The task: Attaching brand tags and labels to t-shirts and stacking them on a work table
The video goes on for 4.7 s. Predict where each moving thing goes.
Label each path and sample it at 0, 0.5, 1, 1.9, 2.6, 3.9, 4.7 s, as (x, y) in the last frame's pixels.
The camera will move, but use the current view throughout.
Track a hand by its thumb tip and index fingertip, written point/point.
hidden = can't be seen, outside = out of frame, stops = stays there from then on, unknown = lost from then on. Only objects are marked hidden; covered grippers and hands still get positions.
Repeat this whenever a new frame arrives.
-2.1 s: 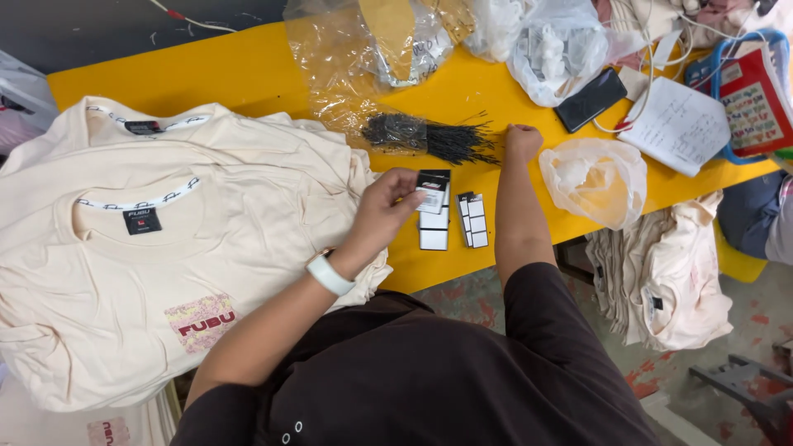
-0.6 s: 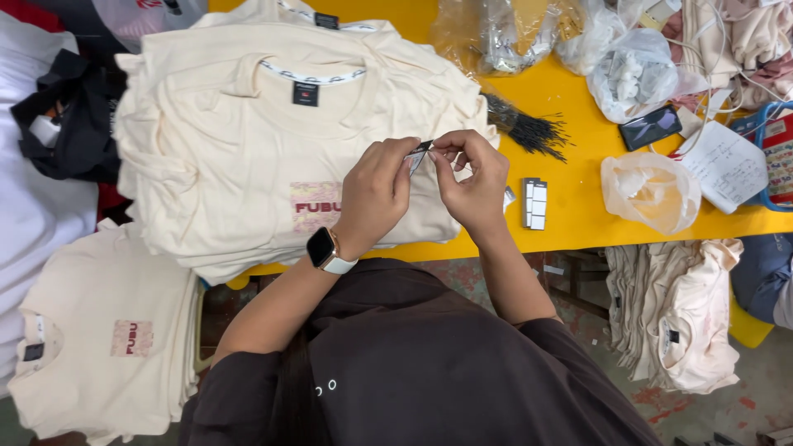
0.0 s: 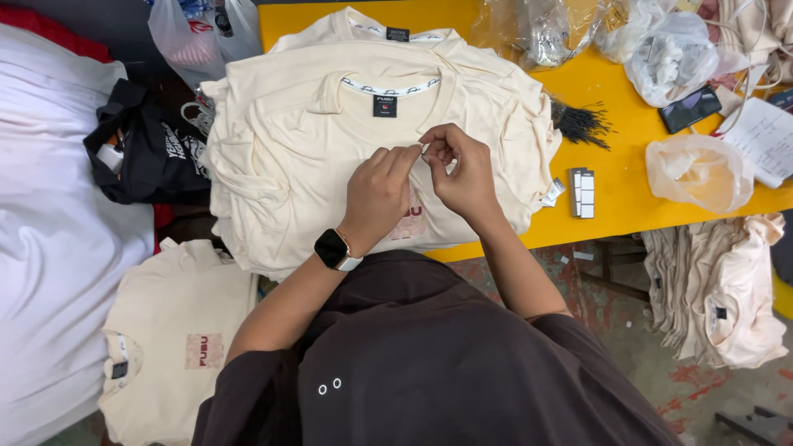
black and white hang tags: (420, 151) (402, 135) (405, 140) (395, 187) (395, 187) (393, 150) (370, 148)
thin black tag string: (425, 147) (409, 127) (414, 131) (405, 133) (407, 112) (395, 126) (360, 100)
left hand: (402, 166)/(422, 149) (382, 142)/(397, 126) (392, 153)/(409, 142) (383, 113)/(386, 108) (382, 106)/(384, 107) (407, 171)/(422, 165) (351, 108)/(353, 101)
right hand: (427, 157)/(424, 143) (407, 144)/(406, 119) (413, 141)/(408, 123) (414, 103)/(411, 98) (417, 119)/(419, 117) (361, 105)/(369, 83) (366, 91)/(363, 92)

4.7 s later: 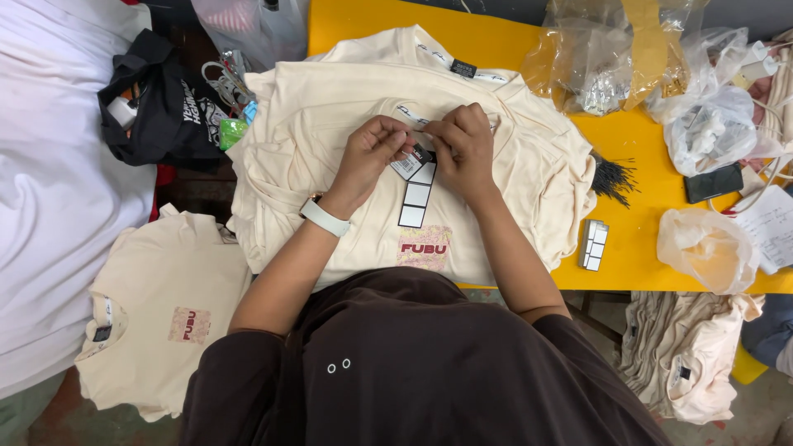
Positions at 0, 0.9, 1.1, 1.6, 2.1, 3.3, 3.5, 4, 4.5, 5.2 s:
cream FUBU t-shirt: (419, 204) (419, 204) (419, 204) (419, 204) (419, 204) (419, 204) (419, 204) (438, 205) (442, 219) (319, 434)
black and white hang tags: (416, 183) (419, 185) (418, 186) (418, 188) (428, 188) (428, 188) (428, 188) (428, 188) (437, 185) hidden
left hand: (404, 136)/(408, 129) (413, 148)/(407, 136) (413, 148)/(408, 136) (416, 148)/(412, 144) (180, 234)/(131, 238) (289, 311)/(293, 309) (324, 317)/(326, 314) (323, 252)/(299, 253) (295, 257)/(292, 270) outside
right hand: (429, 129)/(425, 129) (424, 136)/(418, 143) (425, 135)/(420, 141) (416, 140)/(414, 143) (413, 214)/(409, 206) (359, 333)/(355, 327) (404, 324)/(402, 317) (558, 260)/(570, 262) (551, 266)/(567, 255) (450, 303)/(443, 262)

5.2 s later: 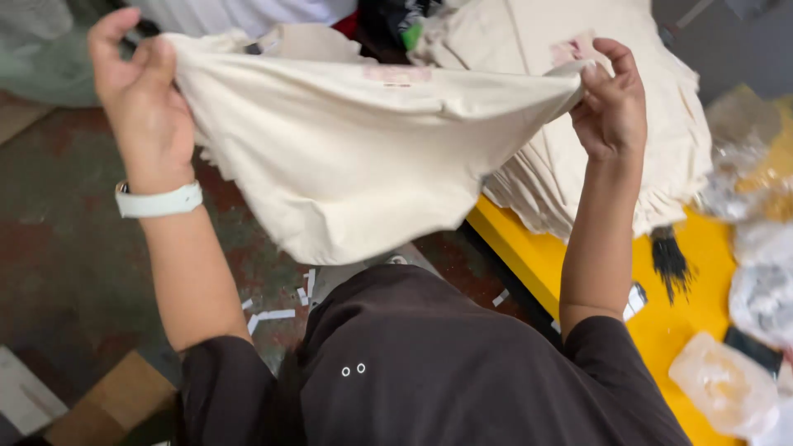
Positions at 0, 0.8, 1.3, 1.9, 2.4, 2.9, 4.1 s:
cream FUBU t-shirt: (372, 142) (325, 260) (287, 187) (256, 42) (272, 81) stops
left hand: (180, 44)/(135, 23) (209, 277)/(216, 272) (117, 237)/(102, 222) (102, 106)/(100, 97) (307, 175)/(305, 172) (537, 189)/(542, 193) (648, 271)/(647, 268)
right hand: (596, 66)/(609, 42) (416, 195)/(409, 194) (412, 105)/(412, 100) (389, 7)/outside (375, 191)/(375, 184) (564, 264)/(563, 261) (627, 306)/(640, 305)

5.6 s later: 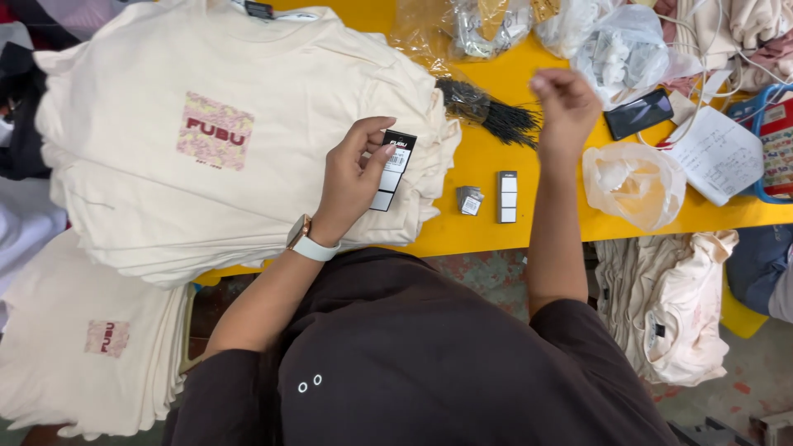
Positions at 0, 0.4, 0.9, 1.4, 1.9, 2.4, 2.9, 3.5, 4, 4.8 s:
black and white hang tags: (392, 168) (341, 169) (274, 143) (249, 104) (229, 73) (229, 73) (229, 73) (229, 73) (226, 57) (213, 60)
thin black tag string: (535, 94) (372, 155) (312, 141) (318, 102) (302, 49) (299, 45) (304, 45) (293, 57) (268, 11) (251, 23)
left hand: (391, 147)/(394, 126) (333, 156)/(337, 141) (257, 153)/(267, 141) (242, 112)/(247, 111) (232, 22)/(247, 25) (245, 23)/(250, 16) (251, 25)/(254, 24) (254, 87)/(278, 96) (230, 13)/(235, 13) (213, 9)/(218, 15)
right hand: (537, 79)/(542, 78) (359, 154)/(354, 155) (286, 144)/(287, 129) (300, 68)/(300, 66) (283, 27)/(276, 13) (280, 30)/(276, 10) (281, 40)/(277, 7) (249, 14)/outside outside outside

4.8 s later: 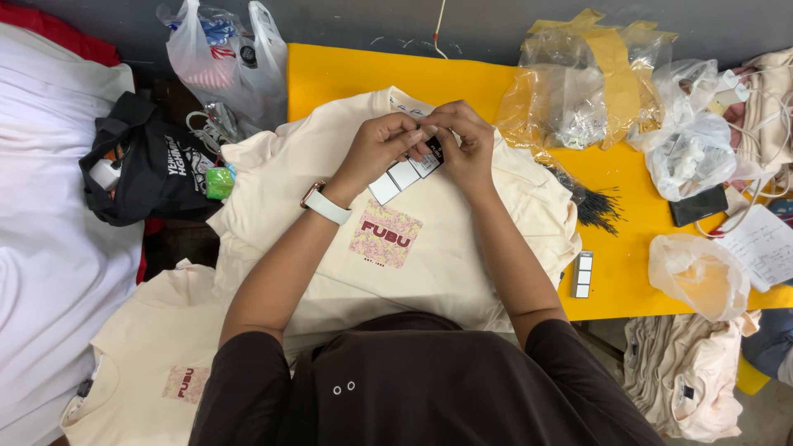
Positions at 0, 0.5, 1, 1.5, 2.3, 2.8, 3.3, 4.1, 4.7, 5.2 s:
cream FUBU t-shirt: (394, 225) (394, 225) (394, 225) (397, 223) (413, 259) (440, 334) outside outside (179, 400) (179, 400)
black and white hang tags: (406, 173) (407, 174) (402, 175) (416, 168) (428, 231) (439, 310) (340, 380) outside (57, 425) (57, 425)
thin black tag string: (429, 133) (429, 133) (420, 128) (448, 137) (422, 193) hidden hidden hidden hidden hidden
left hand: (420, 134)/(423, 139) (421, 135)/(423, 141) (411, 139)/(413, 148) (245, 216)/(231, 214) (307, 386)/(291, 381) outside outside outside outside (396, 418)/(393, 397)
right hand: (430, 122)/(421, 122) (426, 124)/(419, 124) (419, 136)/(412, 125) (487, 320)/(501, 328) (554, 317)/(561, 314) (683, 346)/(675, 349) (345, 367)/(344, 373) (156, 347)/(139, 342) (298, 343)/(285, 325) (512, 337)/(512, 334)

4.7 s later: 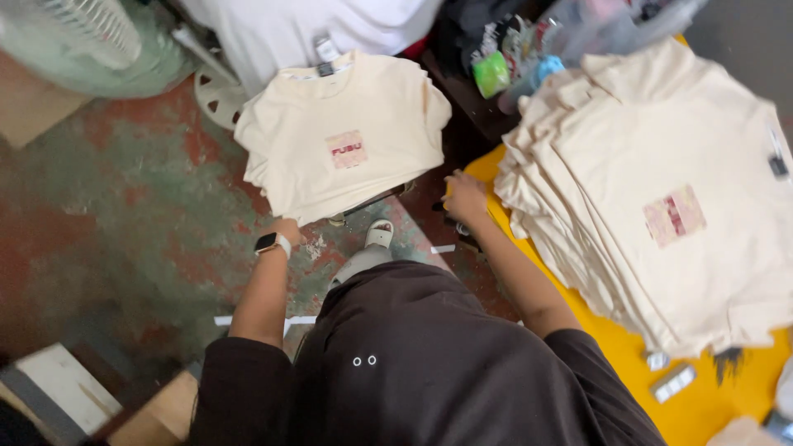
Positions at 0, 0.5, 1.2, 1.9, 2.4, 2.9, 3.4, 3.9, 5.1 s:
black and white hang tags: hidden hidden (653, 367) (697, 401) (761, 386) (773, 349) (756, 374) (768, 361) (718, 203)
thin black tag string: hidden hidden hidden hidden hidden (721, 365) (767, 386) outside (751, 203)
left hand: (307, 242)/(296, 234) (525, 295)/(522, 284) (682, 398)/(695, 385) (693, 395)/(694, 393) (761, 383)/(783, 370) (778, 337)/(789, 325) (761, 364)/(776, 357) (776, 354)/(789, 346) (727, 190)/(746, 184)
right hand: (443, 198)/(446, 177) (588, 356)/(585, 356) (660, 375)/(658, 377) (682, 378)/(691, 380) (757, 380)/(761, 378) (720, 367)/(721, 367) (772, 386)/(778, 387) outside (753, 202)/(752, 201)

